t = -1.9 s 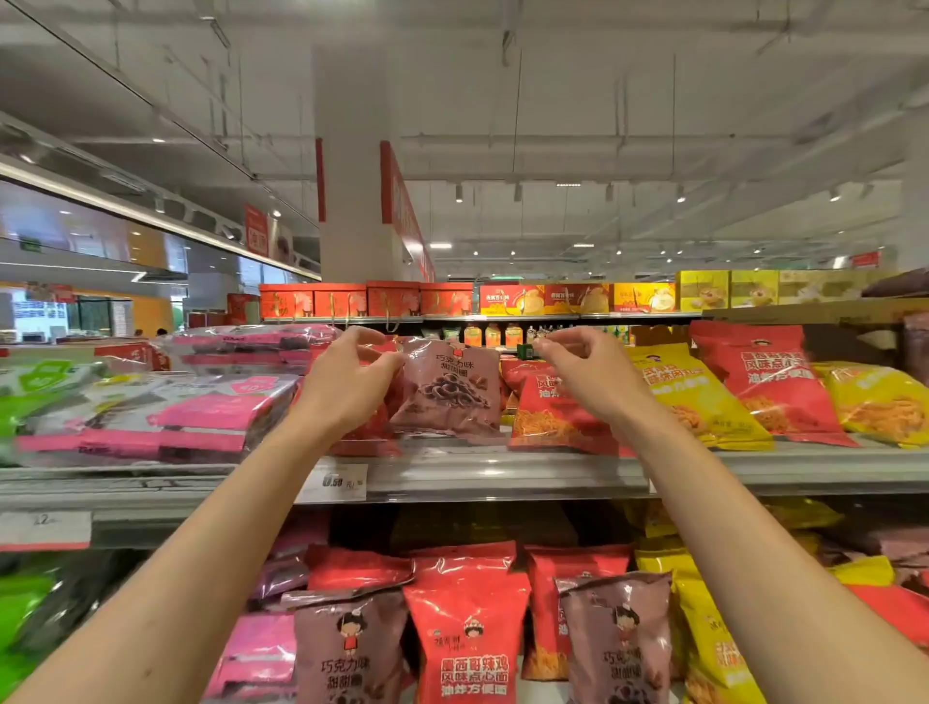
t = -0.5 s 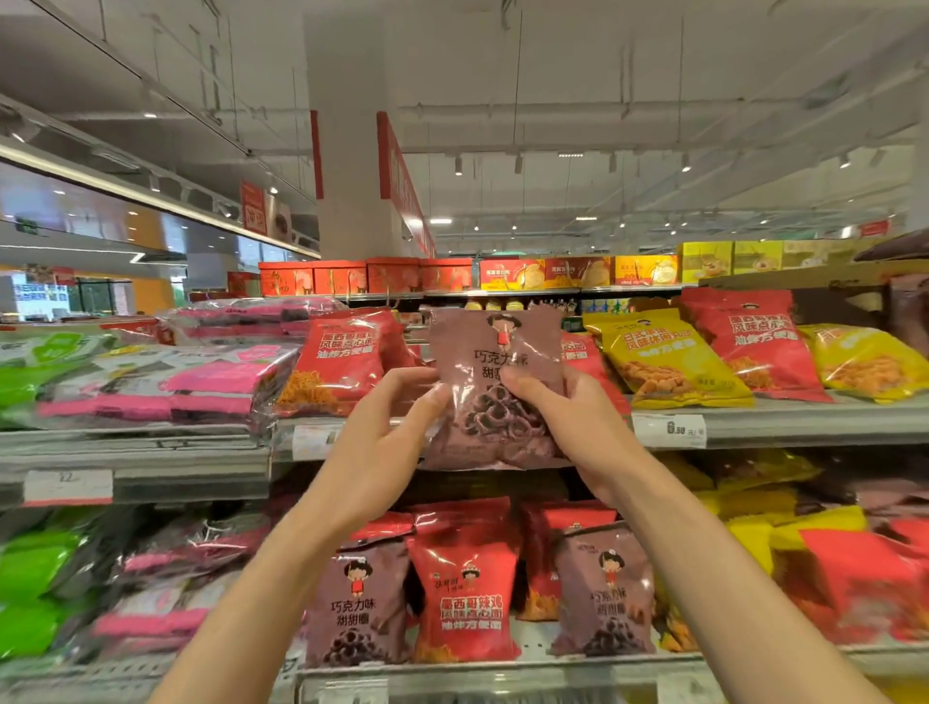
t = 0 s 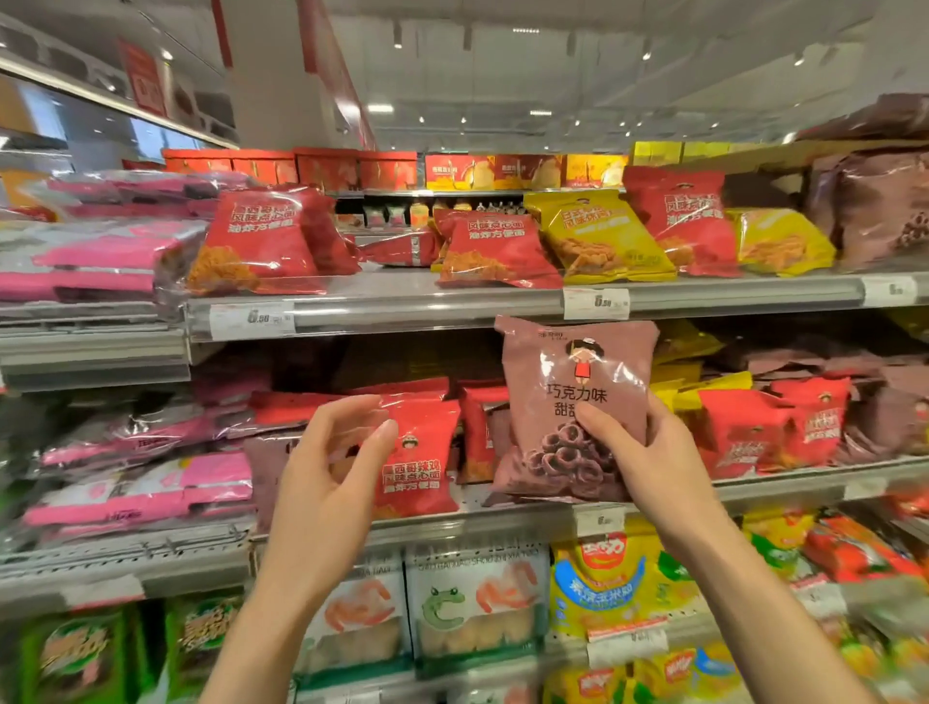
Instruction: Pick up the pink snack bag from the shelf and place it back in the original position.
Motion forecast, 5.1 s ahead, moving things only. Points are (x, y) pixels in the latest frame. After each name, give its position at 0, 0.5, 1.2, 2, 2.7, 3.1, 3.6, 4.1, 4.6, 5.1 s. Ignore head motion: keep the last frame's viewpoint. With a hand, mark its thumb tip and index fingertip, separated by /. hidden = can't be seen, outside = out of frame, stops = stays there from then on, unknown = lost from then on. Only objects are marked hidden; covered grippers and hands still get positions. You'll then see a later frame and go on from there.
brown chocolate ring snack bag: (575, 409) (834, 481) outside outside outside outside outside outside outside outside
left hand: (392, 423)/(388, 398) (655, 496)/(642, 468) (927, 417)/(913, 398) outside outside outside outside outside outside outside
right hand: (581, 411)/(587, 386) (834, 490)/(837, 464) outside outside outside outside outside outside outside outside

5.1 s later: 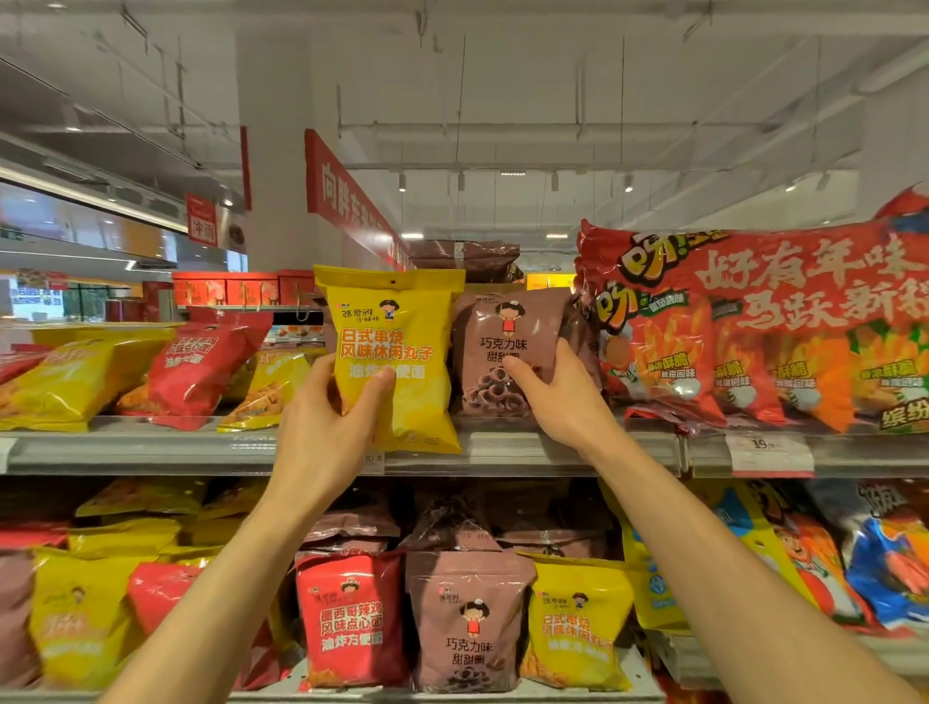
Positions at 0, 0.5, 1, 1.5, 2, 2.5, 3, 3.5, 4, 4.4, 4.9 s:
yellow snack bag: (392, 359) (391, 373) (364, 474) (190, 575) outside outside outside outside outside (18, 323) (157, 341)
red noodle snack bag: (203, 369) (203, 369) (203, 369) (203, 369) (203, 369) (203, 369) (203, 369) (204, 362) (184, 341) (215, 331) (247, 379)
left hand: (386, 364)/(377, 365) (387, 385)/(382, 387) (356, 503)/(345, 486) (178, 622)/(180, 620) outside outside outside outside outside outside/(3, 329) (138, 330)/(133, 340)
right hand: (508, 354)/(529, 341) (556, 364)/(568, 350) (542, 517)/(540, 502) (437, 599)/(440, 579) (155, 631)/(170, 606) (158, 497)/(168, 483) (165, 375)/(188, 364) (142, 349)/(240, 357) (125, 339)/(217, 322) (173, 323)/(246, 304) (208, 370)/(284, 338)

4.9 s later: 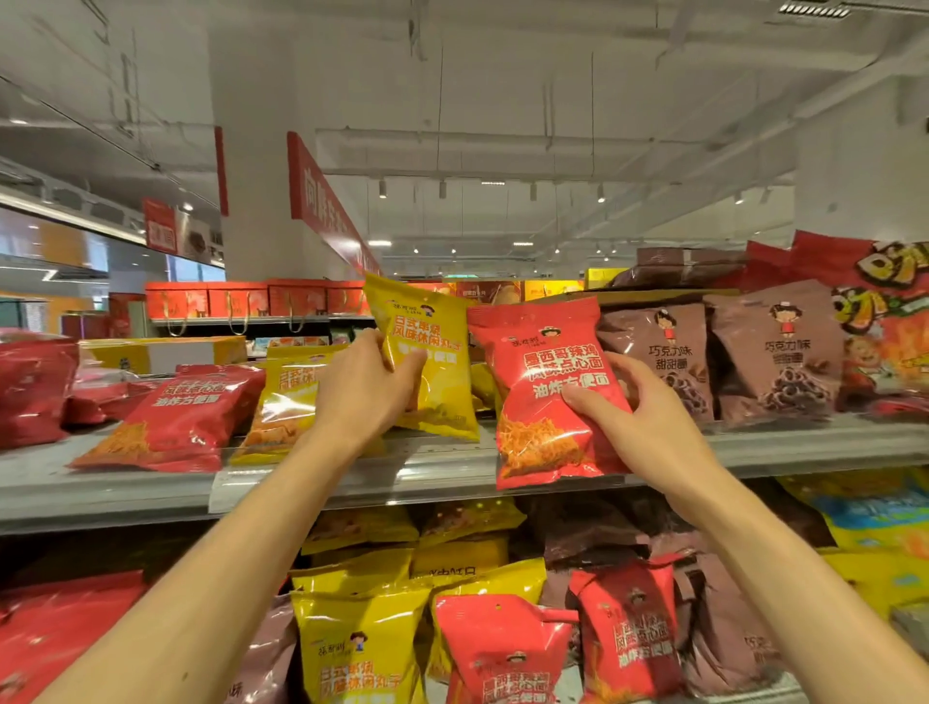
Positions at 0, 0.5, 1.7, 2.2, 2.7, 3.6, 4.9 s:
yellow snack bag: (425, 356) (444, 395) (431, 393) stops
red noodle snack bag: (552, 392) (560, 399) (534, 484) (443, 576) (219, 656) (59, 403) (33, 415)
left hand: (421, 345)/(396, 355) (445, 375)/(395, 354) (331, 558)/(324, 525) (155, 680)/(160, 623) outside outside outside
right hand: (566, 383)/(596, 348) (579, 393)/(605, 365) (557, 505)/(572, 450) (455, 615)/(489, 534) outside/(277, 623) (35, 407)/(145, 368) outside/(84, 372)

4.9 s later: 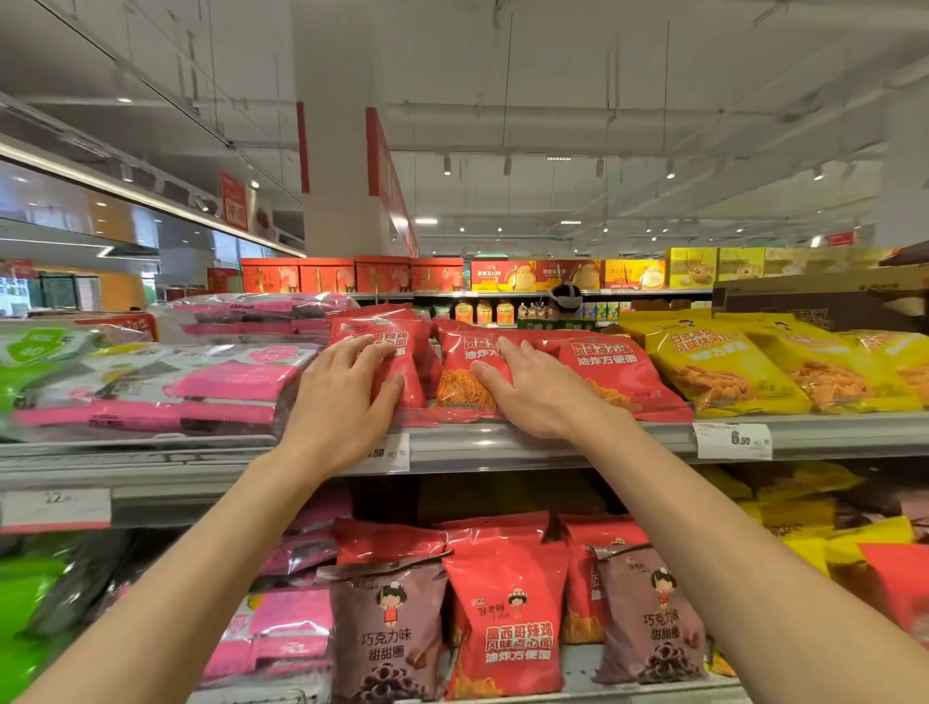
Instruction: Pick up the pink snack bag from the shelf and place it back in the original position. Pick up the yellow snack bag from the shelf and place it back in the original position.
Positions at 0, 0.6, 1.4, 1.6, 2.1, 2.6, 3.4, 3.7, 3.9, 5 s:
brown chocolate ring snack bag: (388, 631) (388, 631) (388, 631) (388, 631) (386, 629) (351, 645) outside outside outside outside
left hand: (397, 373)/(386, 351) (342, 415)/(343, 398) (328, 656)/(318, 629) (364, 647)/(322, 600) (386, 639)/(349, 598) (346, 668)/(313, 622) outside/(462, 683) outside outside outside
right hand: (474, 362)/(502, 333) (539, 425)/(533, 423) (553, 634)/(553, 633) (528, 634)/(561, 617) (511, 614)/(537, 603) (520, 627)/(563, 613) outside outside outside outside

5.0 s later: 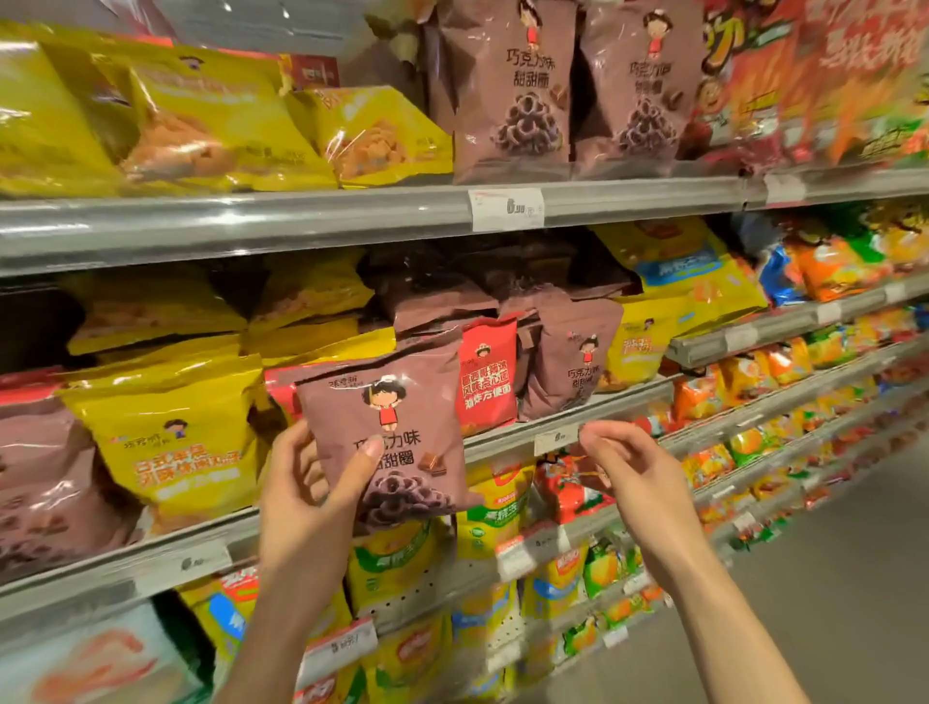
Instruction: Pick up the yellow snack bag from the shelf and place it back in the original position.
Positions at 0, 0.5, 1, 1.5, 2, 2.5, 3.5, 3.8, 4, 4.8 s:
brown chocolate ring snack bag: (389, 435) (479, 405) (423, 401) (402, 396) (400, 400) (391, 407) (478, 376) (478, 379) (477, 380) (495, 377)
red noodle snack bag: (486, 373) (486, 373) (486, 373) (470, 379) (470, 384) (499, 372) (567, 357) (561, 358) (563, 367) (571, 393)
left hand: (374, 452)/(336, 418) (476, 416)/(416, 404) (414, 406)/(355, 391) (393, 403)/(334, 381) (388, 407)/(330, 385) (381, 411)/(320, 393) (468, 369)/(428, 365) (468, 375)/(442, 378) (468, 381)/(444, 380) (450, 424)/(437, 410)
right hand: (586, 436)/(581, 431) (621, 406)/(616, 402) (517, 401)/(518, 383) (490, 393)/(500, 368) (472, 395)/(481, 380) (512, 377)/(508, 360) (582, 352)/(574, 341) (578, 349)/(569, 341) (579, 362)/(572, 352) (584, 398)/(576, 384)

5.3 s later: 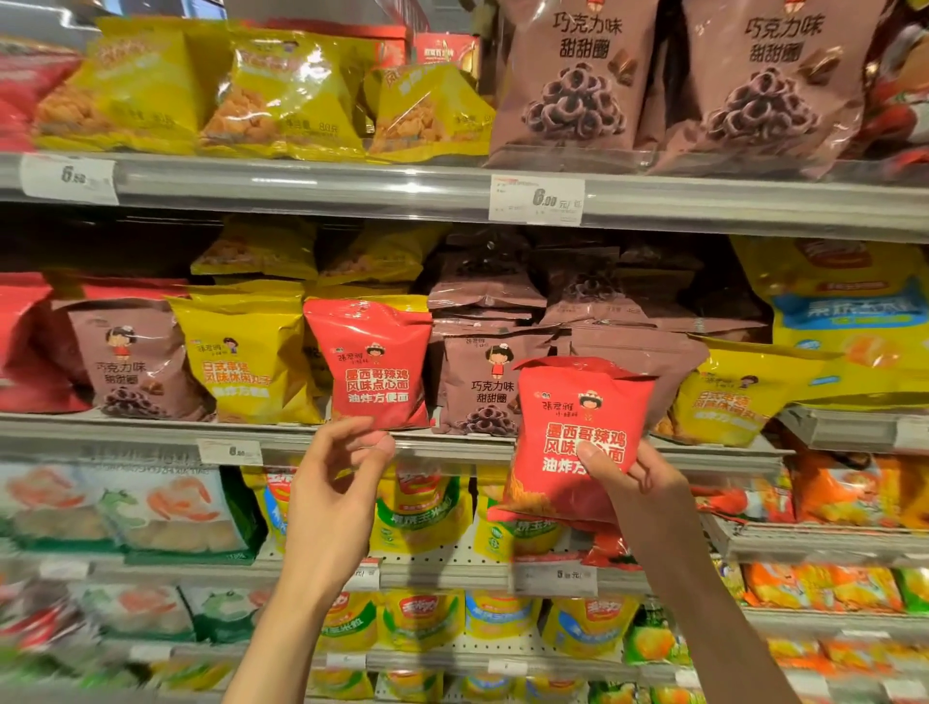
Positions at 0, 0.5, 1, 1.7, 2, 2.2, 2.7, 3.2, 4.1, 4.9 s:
red noodle snack bag: (578, 443) (531, 460) (394, 454) (45, 448) outside outside outside outside outside outside
left hand: (388, 442)/(379, 425) (334, 487)/(321, 466) (160, 496)/(150, 476) outside outside outside outside outside outside outside
right hand: (584, 448)/(582, 446) (537, 465)/(538, 457) (399, 456)/(404, 440) (40, 448)/(68, 437) outside outside outside outside outside/(21, 343) outside

